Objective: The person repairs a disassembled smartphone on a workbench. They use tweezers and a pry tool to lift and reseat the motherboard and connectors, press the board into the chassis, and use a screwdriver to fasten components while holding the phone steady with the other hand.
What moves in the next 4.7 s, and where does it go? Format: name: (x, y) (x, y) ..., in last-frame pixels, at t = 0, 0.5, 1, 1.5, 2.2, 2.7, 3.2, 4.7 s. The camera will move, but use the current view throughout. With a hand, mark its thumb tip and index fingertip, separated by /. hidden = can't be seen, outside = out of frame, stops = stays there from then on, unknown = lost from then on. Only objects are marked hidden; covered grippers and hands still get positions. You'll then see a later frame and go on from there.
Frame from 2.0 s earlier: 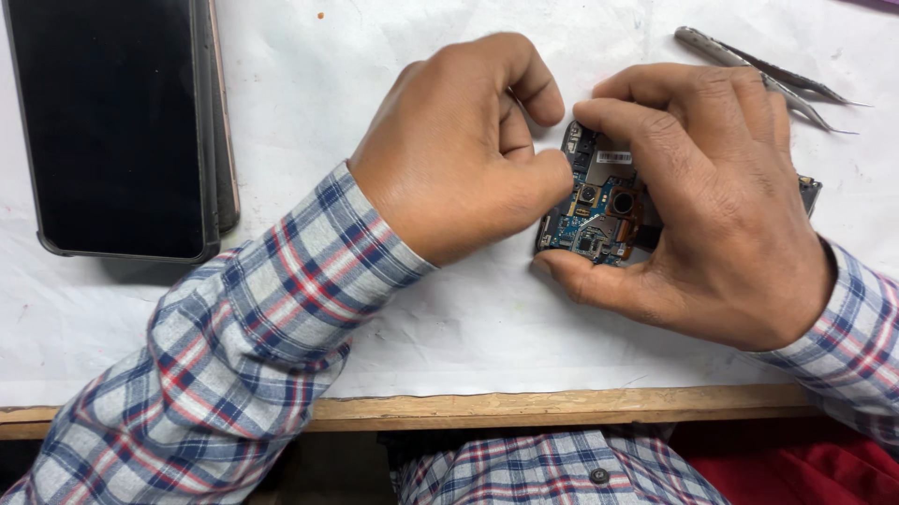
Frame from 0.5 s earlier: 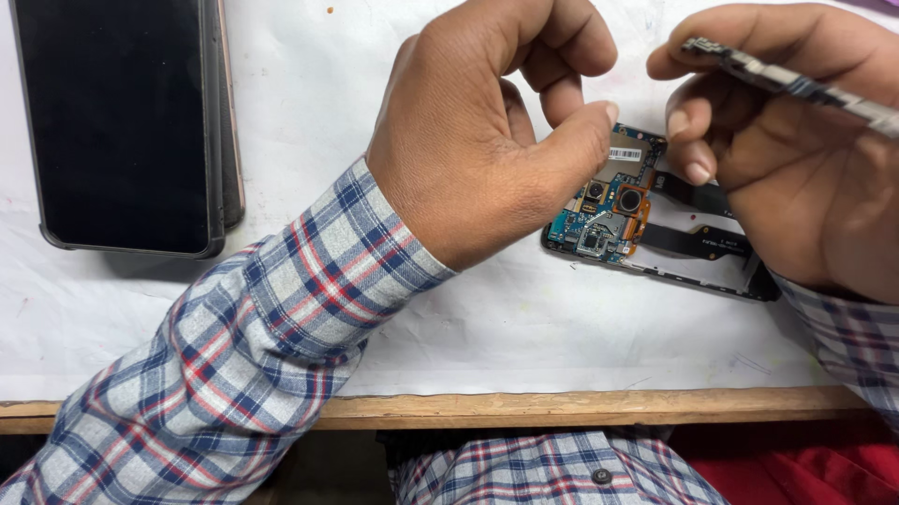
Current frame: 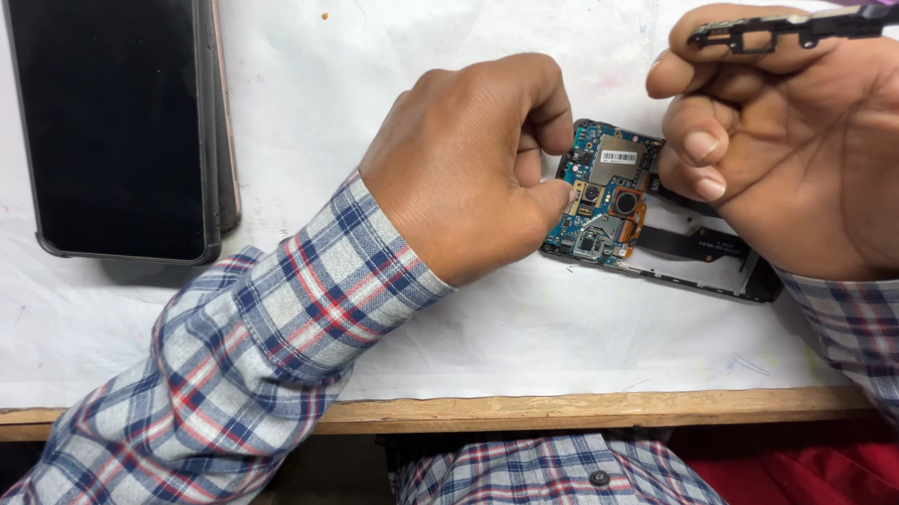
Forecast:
thin black plastic bracket: (801, 27) (795, 13) (787, 17) (827, 16) (831, 16) (815, 88) (756, 108) (573, 171)
left hand: (549, 181)/(545, 146) (543, 186)/(542, 143) (542, 183)/(541, 142) (541, 187)/(544, 149) (546, 177)/(546, 139) (706, 126)/(679, 112) (672, 151)/(656, 154) (557, 175)/(561, 129)
right hand: (788, 29)/(729, 69) (801, 19)/(709, 48) (781, 29)/(714, 68) outside/(695, 55) outside/(691, 56) outside/(639, 156) outside/(652, 182) (571, 251)/(595, 101)

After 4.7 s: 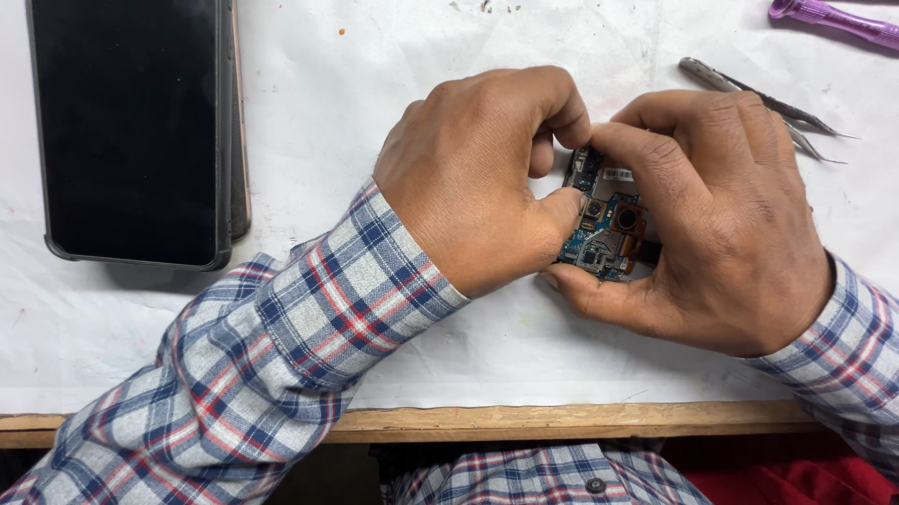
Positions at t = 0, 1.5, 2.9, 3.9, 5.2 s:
thin black plastic bracket: (573, 189) (572, 183) (564, 182) (556, 199) (556, 196)
left hand: (559, 192)/(563, 151) (562, 182)/(563, 141) (556, 186)/(574, 119) (545, 254)/(592, 115) (537, 239)/(576, 135)
right hand: (569, 263)/(595, 126) (591, 274)/(608, 123) (580, 281)/(606, 121) (579, 286)/(609, 111) (634, 246)/(572, 197)

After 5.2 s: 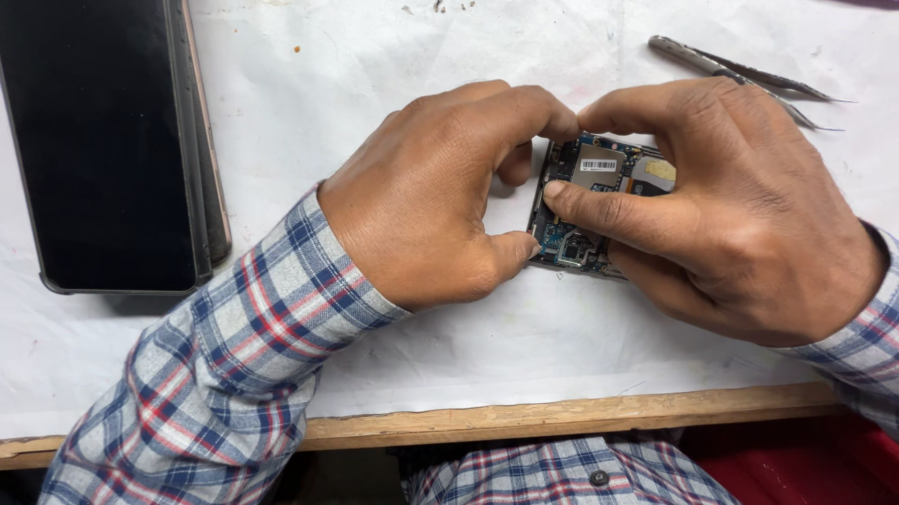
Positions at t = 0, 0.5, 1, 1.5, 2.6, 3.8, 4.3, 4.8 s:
disassembled smartphone with exposed blue motherboard: (629, 189) (629, 189) (629, 189) (629, 189) (629, 189) (629, 189) (651, 206) (595, 196)
thin black plastic bracket: (548, 194) (553, 195) (550, 192) (532, 176) (559, 178) (518, 95) (522, 111) (518, 94)
left hand: (532, 236)/(562, 135) (535, 231)/(562, 133) (537, 251)/(571, 115) (510, 238)/(550, 94) (532, 262)/(577, 98) (511, 175)/outside (534, 169)/(502, 86) (601, 98)/(585, 122)
right hand: (629, 236)/(563, 194) (629, 230)/(567, 191) (629, 199)/(587, 158) (641, 164)/(622, 130) (588, 234)/(589, 128) (601, 251)/(569, 181) (612, 248)/(630, 88) (676, 170)/(745, 44)

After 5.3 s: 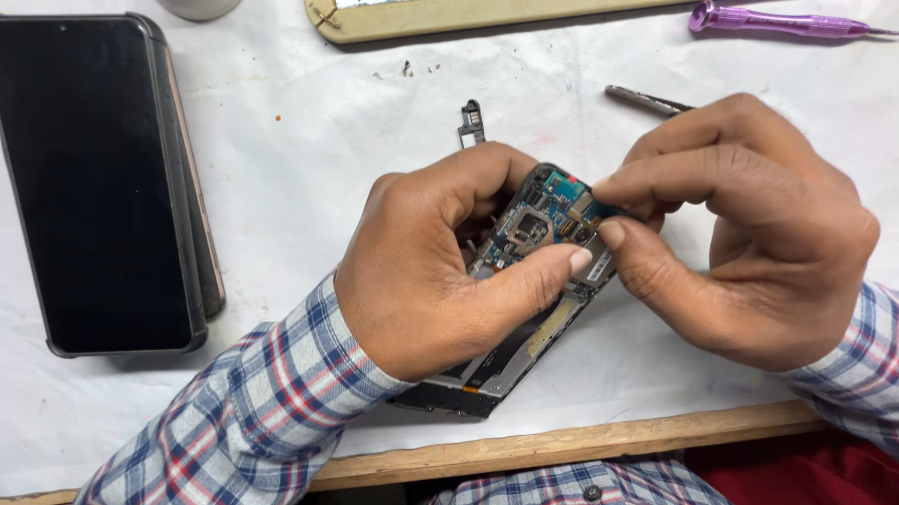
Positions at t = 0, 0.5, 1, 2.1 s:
curved metal tweezers: (674, 109) (674, 109) (674, 109) (698, 210)
right hand: (614, 230)/(619, 181) (599, 239)/(598, 193) (655, 170)/(684, 114) (608, 224)/(618, 193)

